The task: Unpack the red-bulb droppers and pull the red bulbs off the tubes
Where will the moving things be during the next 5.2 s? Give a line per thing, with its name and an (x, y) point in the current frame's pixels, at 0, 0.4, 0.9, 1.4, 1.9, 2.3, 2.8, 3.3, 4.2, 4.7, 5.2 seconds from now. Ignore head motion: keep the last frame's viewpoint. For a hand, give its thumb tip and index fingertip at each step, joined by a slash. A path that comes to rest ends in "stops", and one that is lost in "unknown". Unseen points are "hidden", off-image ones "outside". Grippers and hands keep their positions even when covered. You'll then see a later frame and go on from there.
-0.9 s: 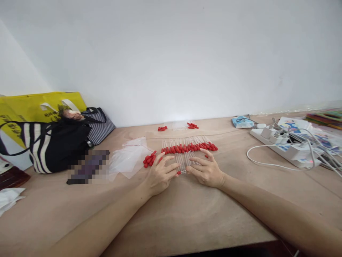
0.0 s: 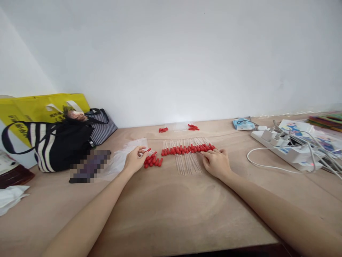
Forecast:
clear dropper tube: (206, 153) (196, 164) hidden hidden hidden hidden hidden hidden hidden hidden hidden
red dropper bulb: hidden (163, 153) (163, 153) (165, 151) (172, 167) (177, 170) (178, 172) (149, 151) (149, 154) hidden hidden
clear dropper tube: hidden hidden hidden hidden (184, 163) (184, 169) (183, 172) (202, 152) (195, 164) hidden hidden
red dropper bulb: hidden hidden hidden hidden hidden hidden hidden hidden (163, 153) (163, 153) (167, 159)
left hand: (148, 153)/(146, 148) (147, 150)/(147, 151) (159, 153)/(157, 152) (175, 148)/(171, 152) (170, 169)/(170, 168) (175, 172)/(176, 168) (173, 172)/(176, 173) (149, 154)/(151, 149) (153, 151)/(151, 152) (165, 150)/(160, 149) unknown
right hand: (205, 156)/(201, 155) (199, 159)/(197, 160) (201, 155)/(199, 157) (200, 157)/(198, 158) (191, 167)/(188, 156) (187, 170)/(183, 169) (191, 171)/(187, 171) (205, 156)/(200, 152) (198, 160)/(197, 159) (206, 152)/(203, 154) (202, 154)/(201, 151)

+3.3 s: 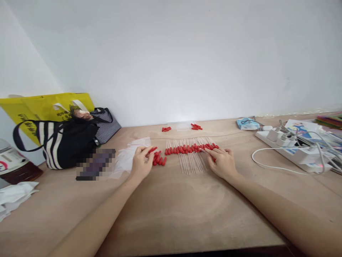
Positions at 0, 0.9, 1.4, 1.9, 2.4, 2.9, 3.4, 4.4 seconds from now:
clear dropper tube: (206, 151) (199, 163) hidden hidden hidden hidden hidden hidden
red dropper bulb: hidden (167, 152) (166, 152) (171, 158) (177, 167) (181, 168) (181, 173) (146, 150)
clear dropper tube: hidden hidden hidden hidden (185, 167) (187, 168) (187, 173) (193, 158)
left hand: (153, 152)/(155, 148) (156, 150)/(155, 151) (168, 149)/(163, 148) unknown
right hand: (208, 155)/(204, 151) (201, 159)/(201, 158) (210, 151)/(207, 153) (206, 154)/(205, 150) (189, 174)/(185, 165) (189, 169)/(189, 169) (190, 172)/(190, 172) (194, 161)/(188, 159)

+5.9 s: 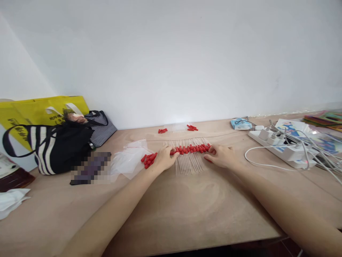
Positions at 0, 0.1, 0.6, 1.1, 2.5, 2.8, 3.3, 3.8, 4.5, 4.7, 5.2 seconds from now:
red dropper bulb: (173, 152) (174, 150) (172, 148) (171, 169) (149, 150) (144, 149) (142, 155) hidden hidden hidden hidden
clear dropper tube: hidden hidden hidden (181, 171) (189, 160) (183, 156) (176, 164) hidden hidden hidden hidden
red dropper bulb: hidden hidden hidden (163, 153) (163, 153) (163, 153) (163, 153) (163, 154) (168, 166) (172, 169) (174, 173)
clear dropper tube: hidden hidden hidden hidden (163, 145) (163, 145) (163, 145) (163, 146) (181, 165) (182, 168) (181, 172)
left hand: (177, 154)/(175, 154) (179, 151)/(175, 152) (174, 150)/(172, 153) (166, 170)/(165, 171) (151, 154)/(155, 152) (143, 150)/(140, 146) (140, 149)/(143, 153) (164, 151)/(159, 152) (169, 167)/(167, 167) (173, 169)/(172, 169) (175, 173)/(175, 173)
right hand: (206, 154)/(210, 154) (207, 157)/(210, 155) (203, 151)/(205, 155) (185, 170)/(182, 163) (193, 164)/(191, 164) (186, 157)/(182, 157) (173, 168)/(176, 165) (201, 152)/(200, 154) (189, 167)/(187, 157) (184, 171)/(182, 165) (187, 173)/(185, 173)

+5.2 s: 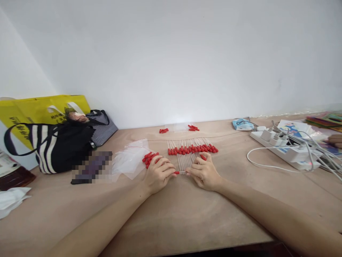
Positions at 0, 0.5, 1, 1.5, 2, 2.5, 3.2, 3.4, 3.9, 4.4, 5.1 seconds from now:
red dropper bulb: (176, 173) (176, 175) (157, 152) (144, 157) hidden hidden hidden hidden hidden hidden hidden
clear dropper tube: (183, 173) (183, 175) (196, 159) (175, 163) hidden hidden hidden hidden hidden hidden hidden
red dropper bulb: hidden hidden (169, 152) (169, 152) (169, 152) (168, 151) (176, 170) (177, 171) (177, 176) (169, 171) (143, 153)
clear dropper tube: hidden hidden hidden hidden hidden (168, 144) (183, 169) (183, 170) (183, 174) (189, 169) (174, 163)
left hand: (176, 173)/(176, 173) (174, 173)/(175, 175) (154, 154)/(156, 151) (144, 153)/(144, 156) (156, 151)/(154, 152) (170, 142)/(168, 142) (175, 171)/(174, 170) (178, 174)/(179, 168) (177, 176)/(176, 177) (170, 172)/(171, 172) (144, 154)/(142, 154)
right hand: (188, 173)/(186, 173) (189, 174)/(188, 175) (197, 164)/(192, 161) (177, 164)/(176, 165) (174, 166)/(179, 164) (196, 160)/(197, 162) (186, 171)/(183, 168) (186, 171)/(184, 169) (189, 174)/(186, 174) (195, 170)/(192, 169) (175, 163)/(176, 166)

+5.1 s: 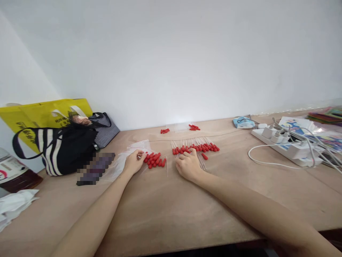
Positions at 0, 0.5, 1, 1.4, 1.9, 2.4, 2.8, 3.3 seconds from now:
red dropper bulb: (174, 152) (174, 152) (174, 152) (167, 149) (176, 168) (178, 174) (175, 172) (139, 150)
clear dropper tube: hidden hidden hidden (168, 138) (184, 167) (184, 172) (188, 171) (202, 152)
left hand: (146, 154)/(144, 154) (143, 152)/(144, 153) (174, 149)/(171, 152) (170, 145)/(169, 148) (175, 168)/(174, 168) (180, 173)/(180, 173) (175, 172)/(175, 173) (140, 152)/(140, 148)
right hand: (177, 162)/(178, 165) (176, 162)/(180, 161) (206, 153)/(204, 155) (205, 154)/(202, 155) (187, 173)/(184, 163) (187, 173)/(185, 172) (193, 172)/(191, 172) (206, 157)/(201, 153)

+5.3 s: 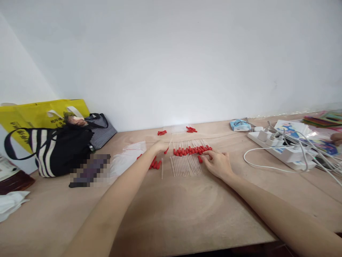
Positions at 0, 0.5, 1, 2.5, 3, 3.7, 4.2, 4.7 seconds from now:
red dropper bulb: (166, 151) (168, 172) (170, 179) (138, 159) (135, 161) stops
clear dropper tube: (170, 143) (179, 171) (179, 178) (170, 165) (170, 167) hidden hidden hidden
red-bulb dropper: hidden hidden hidden (175, 151) (175, 151) (176, 152) (175, 167) (177, 172)
left hand: (171, 143)/(169, 143) (170, 173)/(170, 174) (172, 179)/(171, 179) (137, 156)/(137, 158) (133, 153)/(135, 155) (175, 150)/(172, 150) (171, 168)/(171, 168) (175, 174)/(175, 173)
right hand: (204, 156)/(203, 155) (185, 174)/(181, 166) (185, 178)/(184, 178) (168, 167)/(171, 170) (173, 165)/(176, 165) (202, 158)/(203, 164) (189, 168)/(188, 156) (185, 173)/(184, 173)

